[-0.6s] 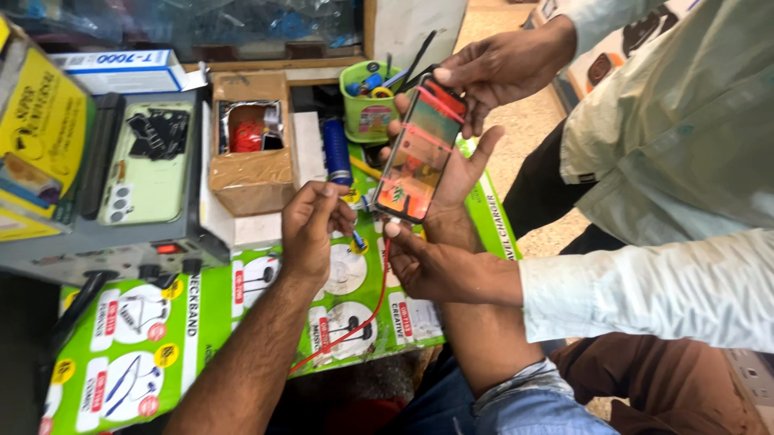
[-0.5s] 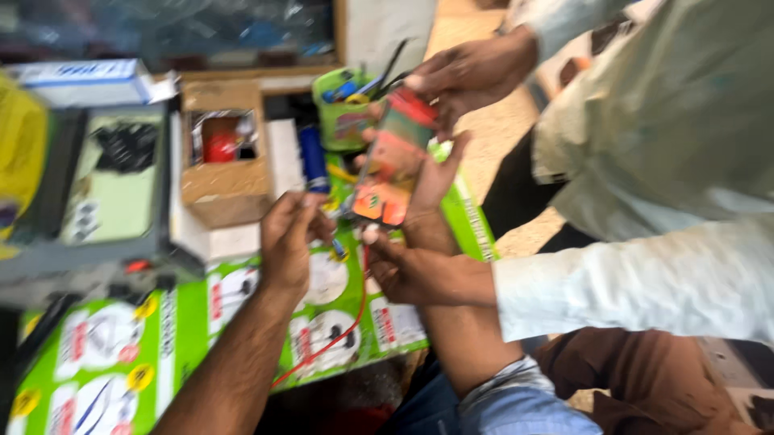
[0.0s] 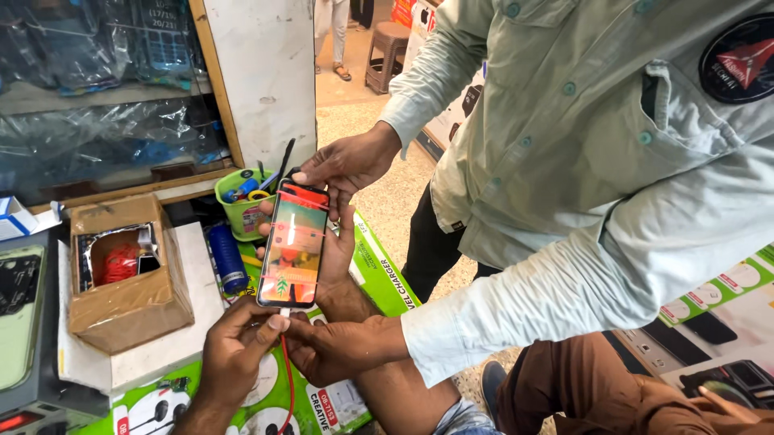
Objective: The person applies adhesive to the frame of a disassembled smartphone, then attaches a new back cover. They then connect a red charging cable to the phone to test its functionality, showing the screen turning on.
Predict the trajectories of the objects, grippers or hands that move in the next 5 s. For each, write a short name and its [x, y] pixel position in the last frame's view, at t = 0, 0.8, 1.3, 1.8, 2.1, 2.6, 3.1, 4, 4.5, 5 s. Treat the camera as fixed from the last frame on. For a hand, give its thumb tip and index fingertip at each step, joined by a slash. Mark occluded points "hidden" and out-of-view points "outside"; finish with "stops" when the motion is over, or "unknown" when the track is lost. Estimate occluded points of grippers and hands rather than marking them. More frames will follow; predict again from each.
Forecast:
smartphone with red rubber bands: [294, 244] [298, 237] [306, 220] [300, 230] [297, 232] [343, 199] [349, 198] [235, 296] [96, 302] [119, 295]
red charging cable: [290, 387] [292, 402] [283, 396] [283, 397] [287, 401] [295, 410] [285, 392] [259, 389] [192, 375] [197, 376]
left hand: [277, 320]/[283, 311] [287, 308]/[286, 313] [279, 302]/[287, 304] [282, 304]/[288, 302] [285, 303]/[291, 305] [293, 312]/[296, 316] [284, 302]/[287, 294] [231, 320]/[246, 297] [136, 342]/[131, 312] [141, 351]/[149, 304]
right hand: [354, 204]/[281, 191] [349, 200]/[283, 201] [364, 189]/[297, 182] [359, 193]/[284, 189] [355, 193]/[279, 189] [399, 179]/[331, 161] [414, 187]/[350, 162] [278, 245]/[211, 256] [206, 313]/[201, 301] [195, 360]/[193, 298]

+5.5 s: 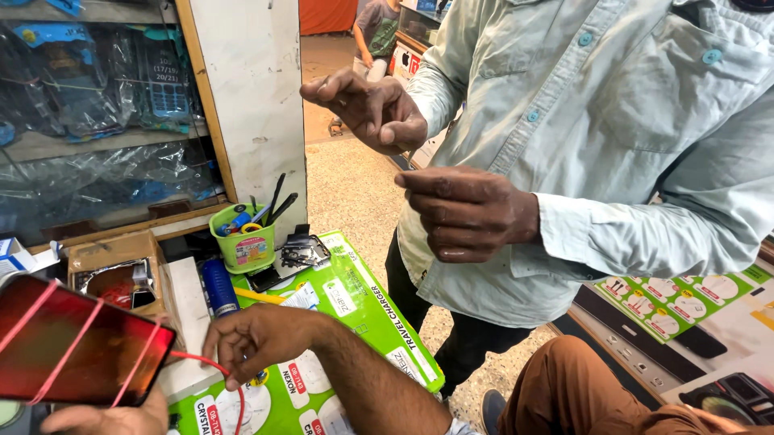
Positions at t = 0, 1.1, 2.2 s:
smartphone with red rubber bands: [82, 344] [162, 291] [137, 283]
red charging cable: [232, 379] [252, 387] [235, 390]
left hand: [88, 390]/[48, 363] [113, 352]/[179, 288] [92, 325]/[176, 259]
right hand: [232, 384]/[210, 361] [266, 346]/[251, 351] [242, 289]/[232, 258]

